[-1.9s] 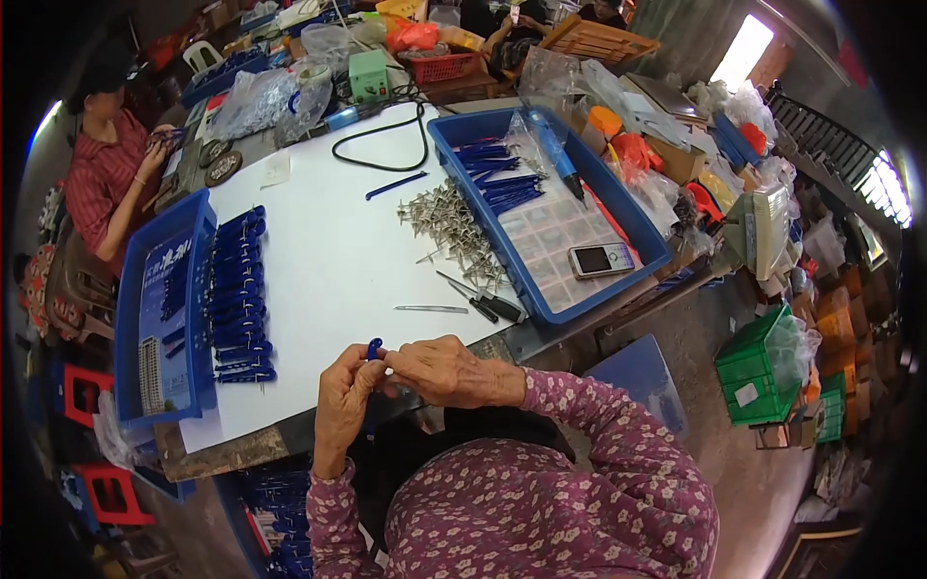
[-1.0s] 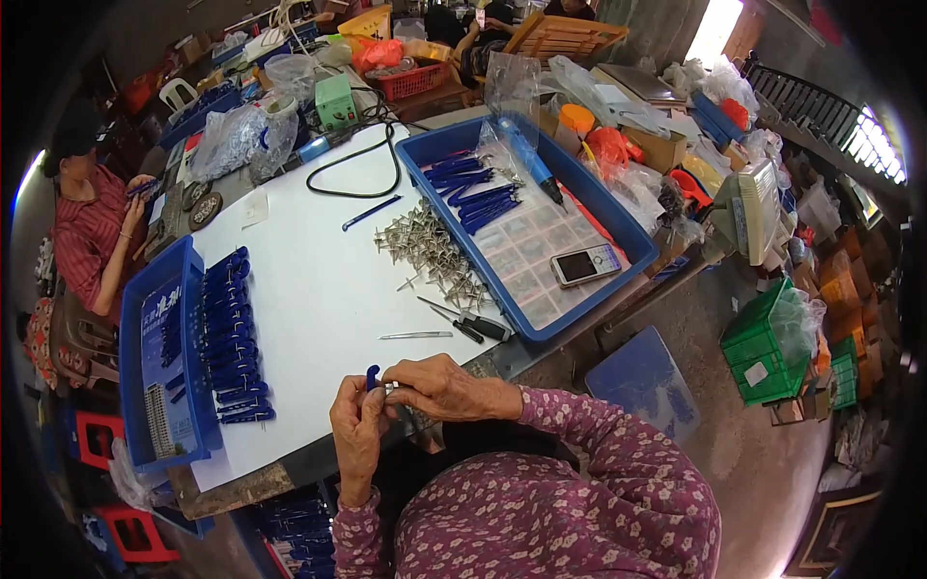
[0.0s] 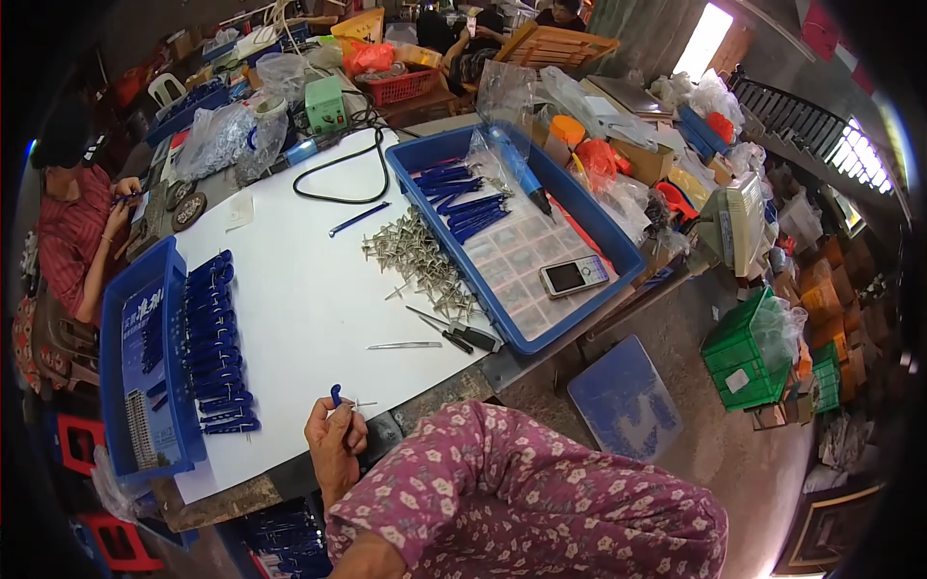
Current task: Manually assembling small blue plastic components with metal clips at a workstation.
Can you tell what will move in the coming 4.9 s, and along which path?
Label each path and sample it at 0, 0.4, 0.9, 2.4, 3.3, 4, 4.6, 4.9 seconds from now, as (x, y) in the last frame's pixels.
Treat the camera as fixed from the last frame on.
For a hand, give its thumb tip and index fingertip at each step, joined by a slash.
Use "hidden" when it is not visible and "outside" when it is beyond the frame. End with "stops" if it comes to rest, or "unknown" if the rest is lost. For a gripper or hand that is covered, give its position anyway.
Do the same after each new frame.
blue plastic compass leg with metal screw: (336, 398) (343, 398) (336, 406) (345, 393) (322, 389) (352, 406) (374, 408) (362, 410)
left hand: (345, 405)/(347, 407) (350, 405)/(351, 407) (344, 412)/(345, 413) (353, 400)/(356, 399) (331, 396)/(341, 377) (364, 402)/(364, 392) (375, 408)/(370, 407) (369, 409)/(366, 402)
right hand: outside outside outside (487, 229)/(480, 221) (511, 189)/(514, 176) (385, 390)/(381, 390) stops

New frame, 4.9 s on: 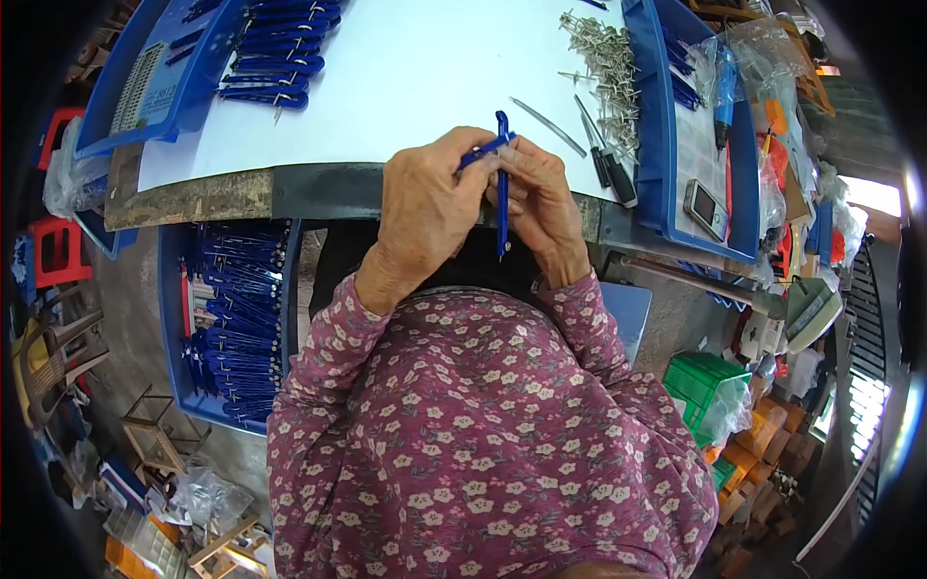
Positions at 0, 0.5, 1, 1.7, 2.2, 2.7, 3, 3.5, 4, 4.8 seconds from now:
blue plastic compass leg with metal screw: (478, 153) (447, 145) (472, 152) (458, 148) (450, 150) (449, 155) (442, 154) (450, 152) (459, 147) (460, 133)
blue plastic compass leg: (503, 188) (520, 178) (525, 181) (512, 180) (505, 182) (507, 188) (502, 185) (516, 183) (521, 171) (527, 159)
left hand: (493, 157)/(488, 148) (482, 136)/(491, 137) (510, 152)/(520, 149) (494, 147)/(504, 143) (488, 149)/(500, 145) (487, 155)/(498, 152) (478, 154)/(495, 154) (492, 153)/(508, 152) (510, 142)/(511, 141) (514, 126)/(515, 130)
right hand: (512, 149)/(498, 153) (540, 143)/(507, 144) (538, 146)/(499, 141) (526, 146)/(495, 135) (517, 152)/(497, 140) (513, 156)/(497, 148) (505, 162)/(497, 154) (517, 159)/(512, 150) (520, 140)/(514, 131) (529, 137)/(523, 108)

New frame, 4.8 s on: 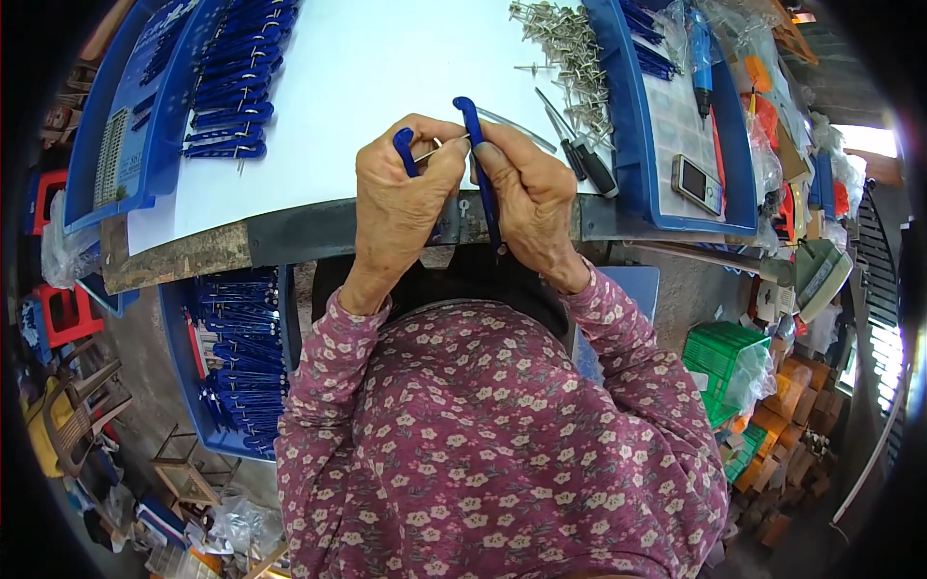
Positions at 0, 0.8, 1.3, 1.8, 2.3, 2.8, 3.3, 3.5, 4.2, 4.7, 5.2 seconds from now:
blue plastic compass leg with metal screw: (408, 159) (405, 155) (415, 152) (430, 134) (459, 128) (440, 107) (445, 112) (452, 114) (415, 117) (416, 110) (431, 107)
blue plastic compass leg: (482, 174) (487, 173) (499, 191) (540, 185) (488, 83) (454, 69) (460, 72) (468, 73) (476, 60) (466, 64) (498, 95)
left hand: (462, 142)/(466, 144) (465, 144)/(470, 146) (473, 147)/(481, 153) (496, 136)/(494, 141) (481, 133)/(476, 130) (464, 113)/(458, 114) (472, 112)/(464, 111) (478, 111)/(468, 110) (478, 107)/(478, 107) (476, 107)/(475, 117) (490, 112)/(489, 125)
right hand: (481, 150)/(470, 120) (487, 155)/(485, 114) (511, 155)/(497, 122) (524, 149)/(509, 119) (503, 110)/(498, 138) (479, 95)/(471, 105) (489, 105)/(466, 100) (492, 108)/(471, 99) (488, 121)/(476, 80) (491, 140)/(483, 83) (526, 148)/(506, 83)

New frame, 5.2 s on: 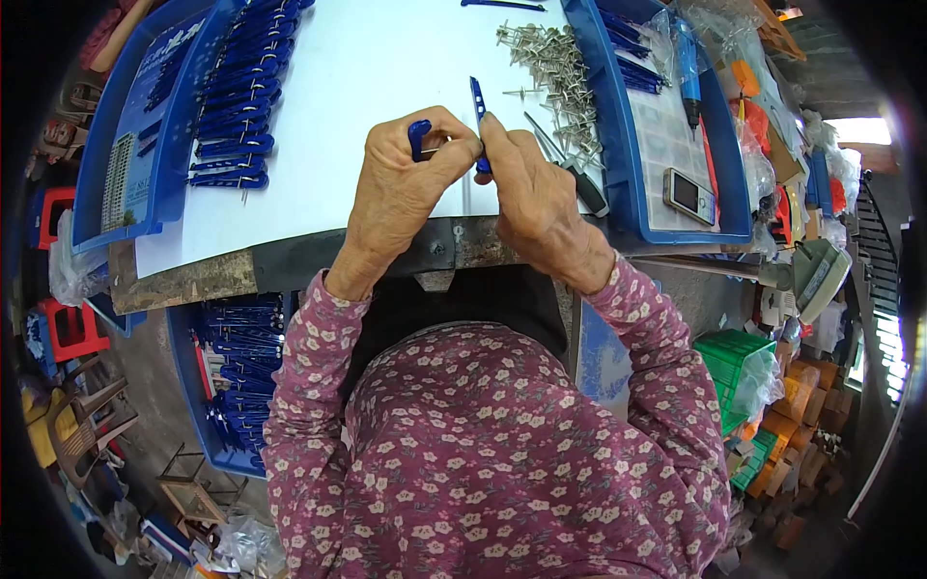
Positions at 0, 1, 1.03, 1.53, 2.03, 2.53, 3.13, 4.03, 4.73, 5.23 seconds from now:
blue plastic compass leg with metal screw: (417, 142) (396, 137) (395, 136) (378, 130) (397, 130) (450, 142) (422, 126) (359, 117) (339, 113) (402, 141)
blue plastic compass leg: (481, 124) (473, 154) (472, 153) (464, 151) (498, 160) (471, 91) (439, 80) (395, 74) (425, 129) (436, 88)
left hand: (472, 143)/(472, 156) (452, 132)/(451, 137) (450, 131)/(449, 137) (436, 121)/(437, 130) (452, 131)/(450, 138) (460, 141)/(459, 139) (441, 113)/(443, 107) (395, 94)/(392, 97) (387, 95)/(383, 104) (444, 140)/(434, 148)
right hand: (511, 174)/(487, 113) (459, 116)/(458, 115) (458, 114)/(457, 112) (476, 138)/(447, 98) (504, 143)/(457, 105) (481, 122)/(484, 155) (450, 77)/(464, 109) (413, 81)/(395, 95) (439, 146)/(403, 74) (429, 95)/(435, 109)

